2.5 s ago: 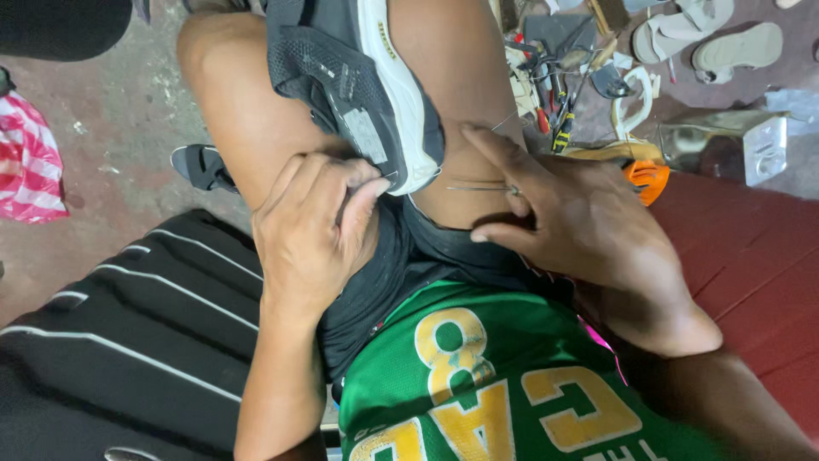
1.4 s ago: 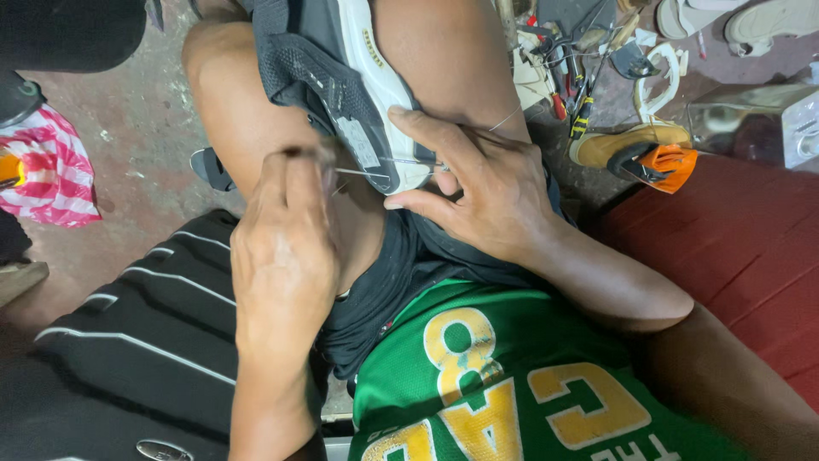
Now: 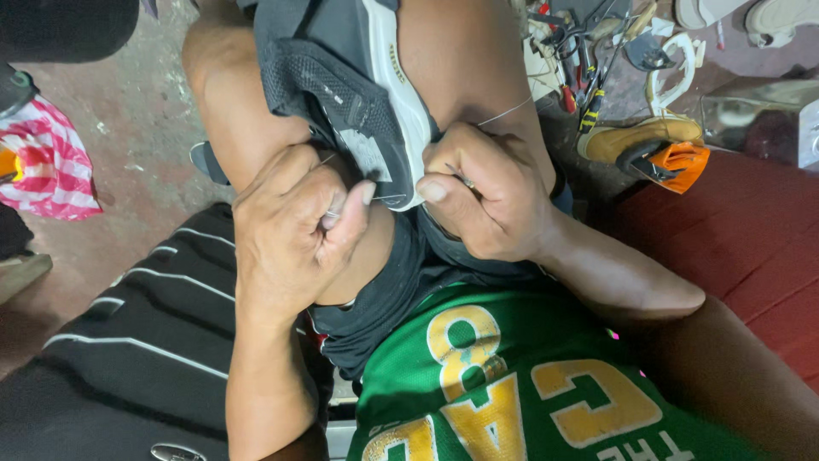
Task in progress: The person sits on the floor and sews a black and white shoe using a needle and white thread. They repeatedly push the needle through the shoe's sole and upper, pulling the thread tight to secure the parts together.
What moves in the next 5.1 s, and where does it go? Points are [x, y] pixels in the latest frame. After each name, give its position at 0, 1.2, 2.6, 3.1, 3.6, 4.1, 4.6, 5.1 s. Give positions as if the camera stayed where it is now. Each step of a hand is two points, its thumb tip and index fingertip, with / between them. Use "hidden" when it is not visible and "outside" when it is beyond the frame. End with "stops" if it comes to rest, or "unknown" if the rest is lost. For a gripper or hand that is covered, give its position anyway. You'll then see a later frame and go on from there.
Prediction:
black and white sandal: [343, 74] [340, 73] [386, 45] [331, 46] [310, 40] [317, 42] [309, 39] [314, 65]
wooden-handled stitching awl: [471, 187] [477, 155] hidden [530, 176] [468, 187] [473, 181] [479, 175] [484, 169]
white thread: [386, 197] [499, 105] hidden [469, 166] [465, 132] [470, 127] [463, 131] [377, 199]
left hand: [370, 186]/[333, 206] [388, 188]/[371, 171] [437, 194]/[426, 153] [428, 216]/[375, 167] [404, 207]/[353, 171] [392, 203]/[355, 168] [395, 187]/[356, 162] [372, 179]/[348, 168]
right hand: [421, 178]/[443, 183] [434, 158]/[455, 174] [521, 110]/[528, 114] [542, 120]/[496, 146] [468, 191]/[434, 170] [472, 188]/[430, 164] [483, 202]/[436, 165] [451, 177]/[458, 165]

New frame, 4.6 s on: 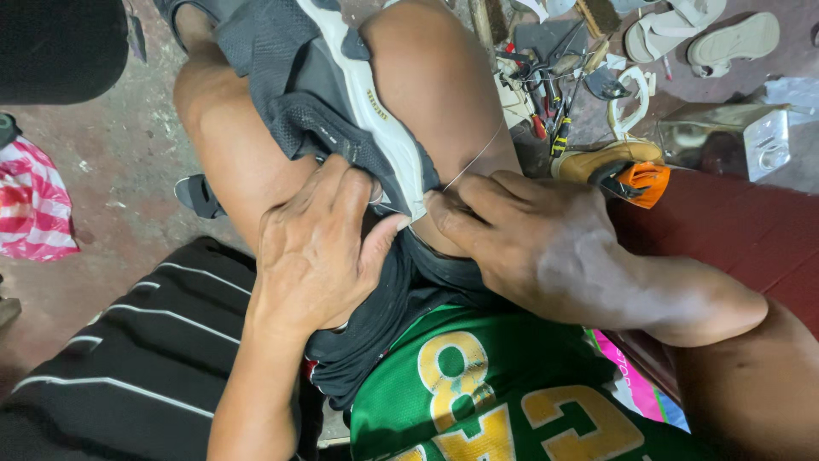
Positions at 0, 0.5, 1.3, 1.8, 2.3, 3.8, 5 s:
black and white sandal: [326, 83] [330, 106] [340, 103] [346, 112] [328, 97] [341, 108] [346, 110]
wooden-handled stitching awl: [481, 207] [486, 201] [470, 204] [470, 199] [490, 153] hidden [489, 207]
white thread: [467, 166] [387, 230] [390, 223] [384, 226] [395, 222] [374, 192] [370, 190]
left hand: [403, 218]/[366, 195] [383, 212]/[359, 201] [393, 202]/[364, 194] [392, 205]/[361, 195] [379, 226]/[347, 200] [399, 218]/[364, 194] [406, 211]/[366, 190]
right hand: [487, 232]/[444, 199] [455, 208]/[461, 197] [428, 208]/[467, 207] [420, 210]/[468, 199] [456, 174]/[486, 163] [488, 210]/[464, 189] [470, 205]/[473, 201]

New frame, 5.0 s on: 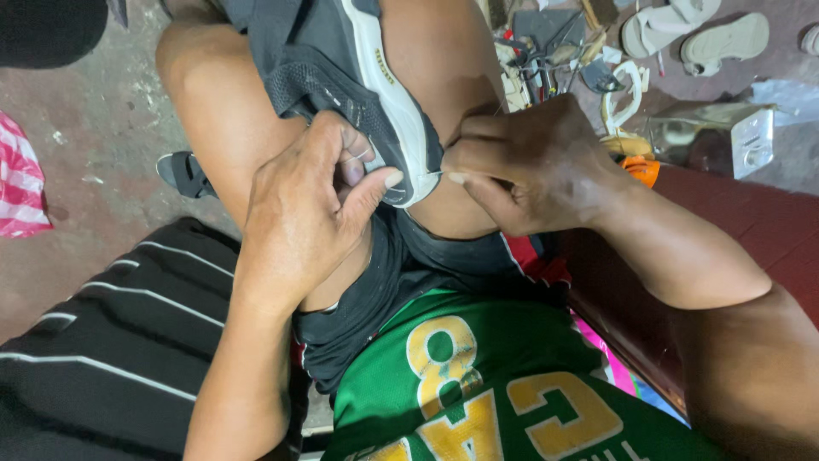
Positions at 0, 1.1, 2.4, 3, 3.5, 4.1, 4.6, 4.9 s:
black and white sandal: [335, 67] [339, 79] [320, 45] [332, 49] [336, 60] [326, 59] [326, 66] [314, 64]
wooden-handled stitching awl: [480, 177] [468, 181] [493, 138] [499, 141] [489, 149] [448, 167] [446, 169] [470, 150]
white thread: [358, 154] [356, 162] [400, 187] [397, 190] [357, 219] [391, 183] [401, 189] [438, 168]
left hand: [395, 178]/[355, 153] [397, 181]/[351, 160] [374, 229]/[309, 173] [365, 231]/[294, 164] [260, 245]/[287, 253] [380, 187]/[376, 175] [385, 194]/[368, 172] [395, 190]/[364, 166]
right hand: [460, 175]/[463, 170] [443, 182]/[473, 177] [452, 157]/[474, 153] [467, 158]/[481, 160] [454, 166]/[463, 158] [434, 179]/[448, 161] [428, 194]/[472, 169] [439, 190]/[501, 149]

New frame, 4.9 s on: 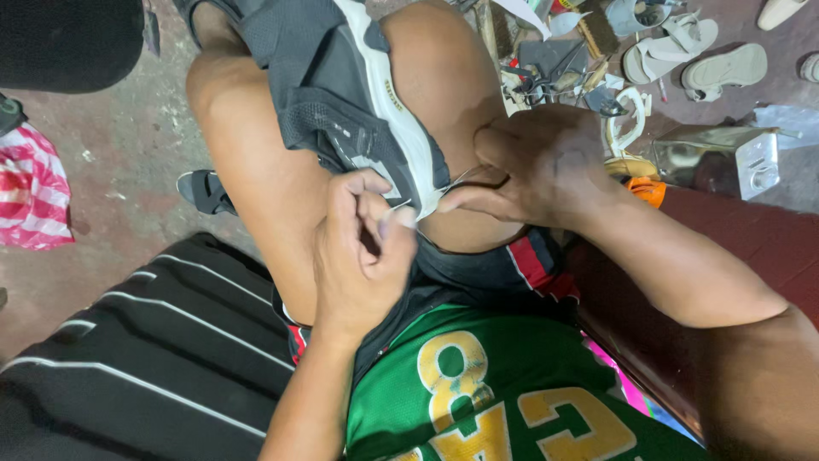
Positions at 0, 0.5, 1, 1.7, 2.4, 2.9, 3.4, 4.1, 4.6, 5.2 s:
black and white sandal: [339, 92] [334, 87] [356, 77] [352, 74] [349, 79] [348, 93] [352, 94] [352, 90] [361, 89] [371, 91]
wooden-handled stitching awl: [480, 169] [527, 173] [507, 190] [476, 217] [497, 207] [515, 199] [468, 199] [462, 202] [465, 197] [479, 190]
white thread: [450, 186] [462, 184] [470, 209] [444, 217] [473, 177] [467, 199] [433, 211] [369, 215] [354, 192] [291, 189]
left hand: [410, 205]/[382, 183] [430, 207]/[384, 174] [443, 202]/[444, 189] [464, 227]/[437, 134] [469, 233]/[405, 132] [367, 226]/[355, 184] [390, 213]/[377, 204] [331, 220]/[282, 268] [338, 223]/[323, 190] [384, 200]/[364, 219]
right hand: [451, 206]/[509, 168] [499, 186]/[554, 174] [469, 255]/[499, 212] [445, 242]/[448, 215] [668, 102]/[647, 71] [507, 216]/[477, 164] [414, 228]/[422, 169] [404, 223]/[422, 170] [399, 224]/[422, 162] [410, 235]/[425, 156]

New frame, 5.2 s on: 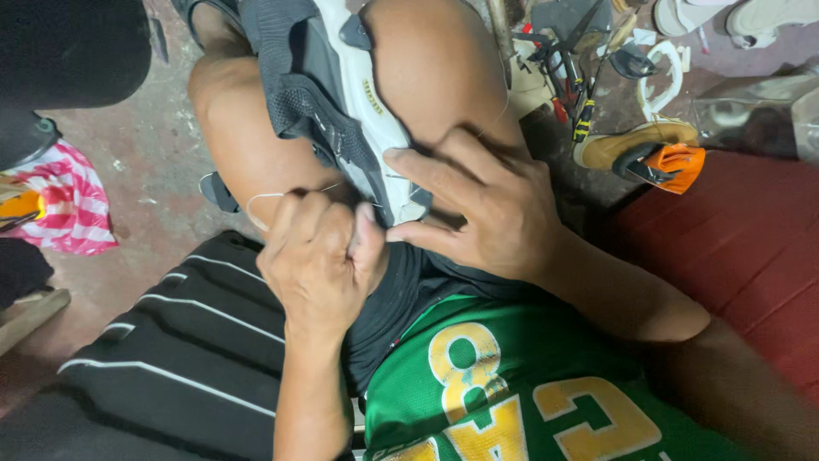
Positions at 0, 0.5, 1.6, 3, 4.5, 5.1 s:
wooden-handled stitching awl: [464, 182] [477, 175] hidden hidden [456, 185] [443, 186]
white thread: [266, 200] [446, 193] [332, 198] [456, 128] [462, 117] [460, 116]
left hand: [366, 200]/[346, 222] [382, 222]/[356, 203] [281, 222]/[255, 216] [400, 219]/[369, 196] [380, 186]/[357, 193] [378, 184]/[357, 191]
right hand: [394, 236]/[397, 154] [434, 220]/[448, 157] [432, 181]/[437, 202] [465, 216]/[439, 191] [417, 196]/[453, 190] [407, 191]/[440, 184]

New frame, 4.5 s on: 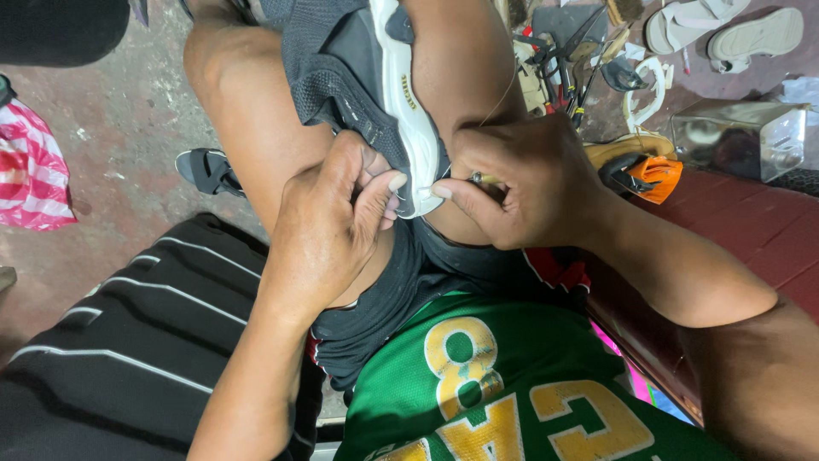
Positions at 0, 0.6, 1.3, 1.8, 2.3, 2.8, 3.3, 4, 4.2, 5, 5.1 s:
black and white sandal: [356, 79] [354, 79] [365, 79] [361, 73] [369, 82] [367, 86] [365, 88] [358, 69] [363, 64] [371, 53] [378, 46]
wooden-handled stitching awl: [479, 178] [465, 178] [509, 157] [507, 160] [465, 178] [457, 183] [468, 179] [528, 170] [546, 167] [532, 169] [532, 170]
white thread: [493, 109] [491, 107] [421, 203] [373, 221] [453, 168] [460, 166] [466, 155] [459, 158] [467, 165] [478, 157] [484, 150]
left hand: [401, 173]/[376, 179] [399, 171]/[376, 177] [418, 225]/[309, 138] [306, 254]/[316, 247] [382, 191]/[388, 177] [395, 200]/[382, 183] [395, 197]/[385, 178] [432, 204]/[373, 150] [456, 216]/[400, 167] [473, 202]/[468, 183] [470, 185]/[468, 172]
right hand: [437, 187]/[476, 182] [427, 181]/[463, 176] [481, 170]/[492, 165] [473, 176]/[476, 166] [460, 188]/[470, 173] [464, 185]/[476, 178] [438, 203]/[493, 175] [514, 169]/[586, 154] [500, 194]/[571, 172] [482, 192]/[556, 170] [484, 201]/[532, 167]

